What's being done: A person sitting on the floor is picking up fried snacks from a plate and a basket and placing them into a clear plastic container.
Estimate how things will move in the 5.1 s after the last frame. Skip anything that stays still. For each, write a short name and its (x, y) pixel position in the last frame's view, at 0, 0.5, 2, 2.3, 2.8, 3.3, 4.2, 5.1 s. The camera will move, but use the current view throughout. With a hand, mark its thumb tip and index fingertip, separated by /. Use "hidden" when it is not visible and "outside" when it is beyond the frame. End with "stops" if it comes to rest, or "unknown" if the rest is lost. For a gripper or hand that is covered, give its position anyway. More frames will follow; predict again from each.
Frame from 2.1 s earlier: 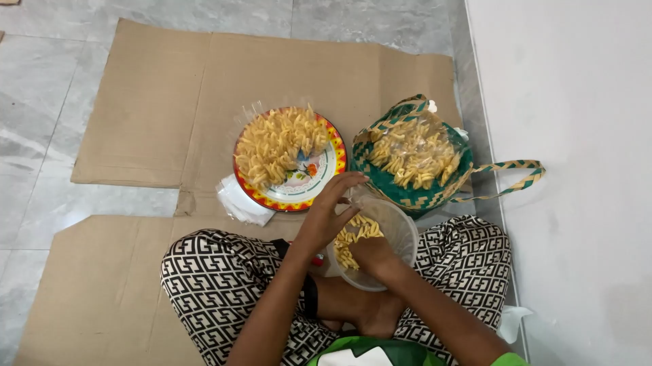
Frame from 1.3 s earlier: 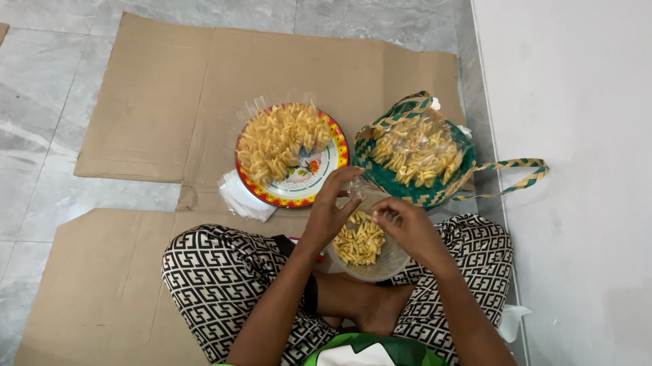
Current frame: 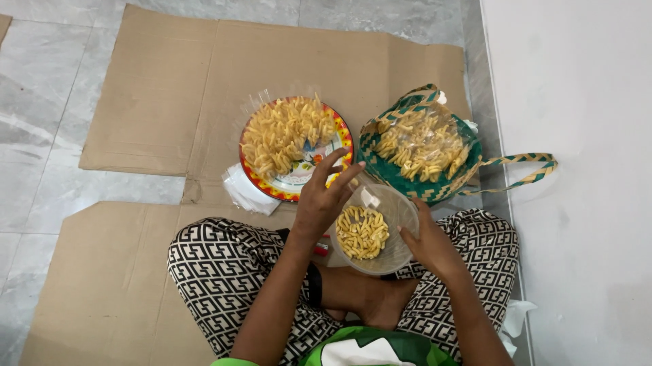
small clear plastic bag: (365, 190) (367, 190) (353, 176) (356, 174) (363, 179) (359, 183) (346, 171) (350, 175)
round clear plastic container: (375, 229) (364, 213) (367, 219) stops
short yellow snack stick: hidden hidden (379, 195) (381, 192) (357, 178) hidden hidden hidden
left hand: (354, 179)/(365, 163) (356, 183)/(374, 170) (348, 176)/(343, 146) (351, 179)/(346, 150) (350, 181)/(347, 154) (356, 185)/(360, 162) (340, 173)/(335, 147) (346, 178)/(340, 153)
right hand: (402, 225)/(415, 198) (396, 199)/(394, 176) (391, 198)/(388, 192) (393, 200)/(390, 194) (379, 193)/(377, 188) (355, 205)/(355, 180) (373, 217)/(369, 213) (376, 225)/(375, 225)

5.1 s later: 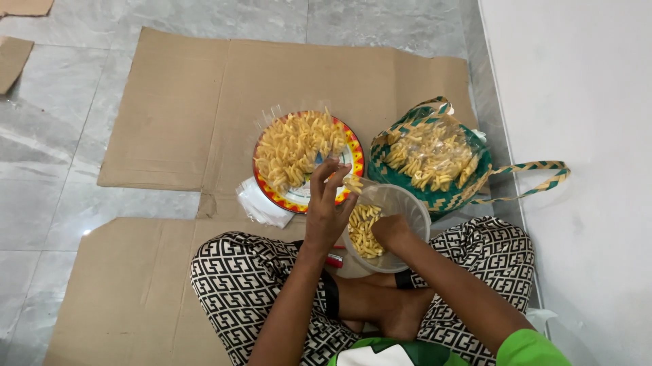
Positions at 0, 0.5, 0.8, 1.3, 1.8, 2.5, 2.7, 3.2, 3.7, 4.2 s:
small clear plastic bag: (361, 186) (365, 189) (370, 192) (401, 189) (467, 209) (388, 197) (378, 193) stops
long yellow snack stick: hidden hidden hidden hidden hidden (430, 206) (425, 206) (391, 195) stops
left hand: (357, 189)/(351, 165) (359, 190)/(354, 165) (363, 191)/(360, 166) (398, 190)/(395, 161) (464, 213)/(462, 178) (382, 201)/(377, 170) (372, 202)/(361, 168) (376, 212)/(359, 171) (359, 204)/(353, 178) (357, 201)/(352, 181)
right hand: (385, 234)/(385, 234) (370, 244)/(370, 238) (375, 238)/(372, 233) (387, 223)/(388, 224) (397, 217)/(401, 212) (447, 209)/(451, 207) (441, 217)/(451, 209) (400, 199)/(406, 190) (408, 206)/(413, 195) (411, 196)/(412, 196)

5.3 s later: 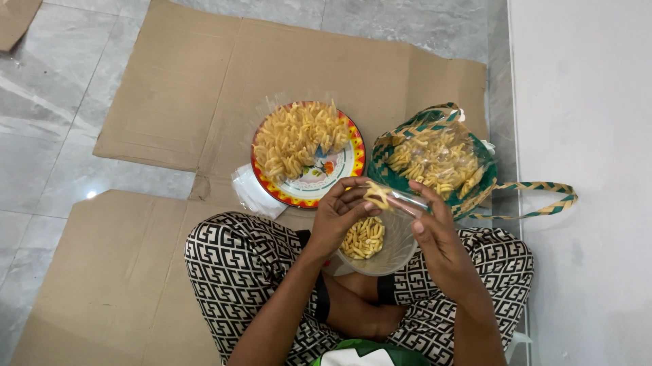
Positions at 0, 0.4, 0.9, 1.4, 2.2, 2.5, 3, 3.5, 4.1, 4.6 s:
small clear plastic bag: (392, 199) (395, 206) (397, 204) (395, 212) (364, 181) (359, 180) (360, 179) (361, 181) (365, 179) (368, 181)
left hand: (369, 203)/(366, 181) (377, 210)/(374, 188) (374, 208)/(376, 182) (375, 212)/(384, 193) (337, 179)/(346, 171) (334, 181)/(342, 168) (336, 185)/(343, 167) (342, 184)/(349, 167) (344, 186)/(352, 170) (347, 187)/(353, 169)
right hand: (416, 218)/(389, 194) (408, 219)/(390, 194) (415, 229)/(410, 227) (399, 224)/(389, 201) (383, 217)/(377, 213) (356, 219)/(349, 211) (368, 221)/(356, 214) (375, 217)/(369, 213) (406, 203)/(406, 195) (399, 173)/(394, 170)

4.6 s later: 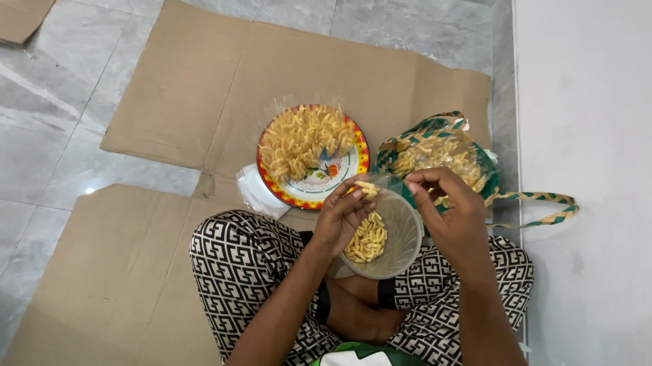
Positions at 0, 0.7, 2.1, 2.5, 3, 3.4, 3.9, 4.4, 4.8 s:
curved yellow snack stick: hidden hidden (404, 193) (388, 192) (386, 200) (386, 193) (382, 187) (387, 193) (385, 196)
left hand: (358, 193)/(364, 176) (348, 193)/(355, 175) (353, 196)/(361, 179) (356, 198)/(365, 181) (356, 197)/(364, 181) (351, 194)/(358, 176) (354, 196)/(359, 179) (356, 196)/(360, 183) (351, 191)/(355, 188)
right hand: (413, 182)/(408, 179) (380, 238)/(382, 243) (414, 192)/(409, 183) (398, 190)/(391, 181) (401, 188)/(400, 184) (422, 198)/(401, 190) (405, 203)/(390, 180) (414, 212)/(397, 189) (413, 213)/(396, 190)

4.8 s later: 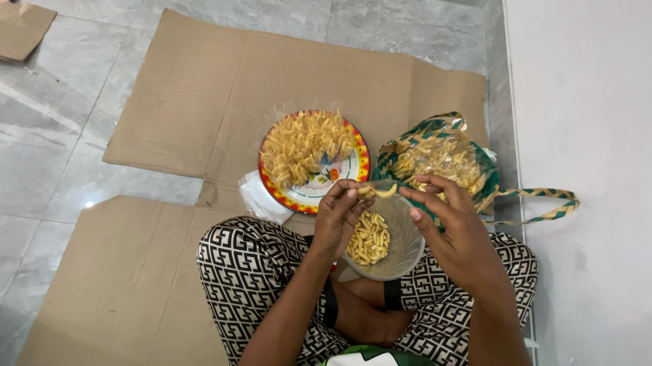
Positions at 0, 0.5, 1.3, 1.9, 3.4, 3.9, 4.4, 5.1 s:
small clear plastic bag: (377, 191) (378, 194) (381, 200) (382, 198) (379, 196) (376, 194) (354, 176) (364, 188)
left hand: (352, 190)/(356, 187) (355, 190)/(358, 189) (364, 193)/(369, 189) (363, 192)/(370, 186) (364, 201)/(370, 188) (363, 198)/(369, 183) (339, 181)/(337, 170) (352, 192)/(356, 161)
right hand: (415, 208)/(398, 187) (416, 201)/(400, 188) (404, 199)/(406, 198) (402, 197)/(400, 195) (400, 219)/(387, 198) (385, 211)/(374, 190) (380, 216)/(376, 218) (363, 239)/(361, 238)

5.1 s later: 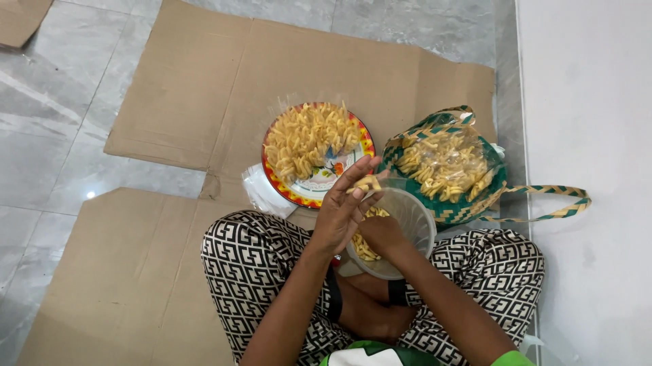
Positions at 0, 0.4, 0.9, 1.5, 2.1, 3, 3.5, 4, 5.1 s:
small clear plastic bag: (374, 184) (381, 191) (379, 190) (385, 190) (381, 186) (382, 187) (384, 190) (386, 189) (380, 185)
long yellow snack stick: hidden hidden (437, 214) (400, 188) (388, 184) (388, 190) (394, 193) (390, 187) (382, 181)
left hand: (362, 188)/(366, 156) (374, 202)/(366, 158) (370, 202)/(363, 155) (375, 206)/(368, 158) (368, 199)/(357, 154) (373, 203)/(360, 155) (377, 202)/(363, 156) (366, 195)/(365, 159) (366, 196)/(357, 157)
right hand: (369, 234)/(367, 233) (384, 231)/(386, 227) (459, 227)/(462, 216) (415, 202)/(424, 196) (413, 218)/(411, 198) (412, 216)/(403, 204) (413, 203)/(414, 204) (405, 192)/(410, 194) (405, 209)/(398, 181)

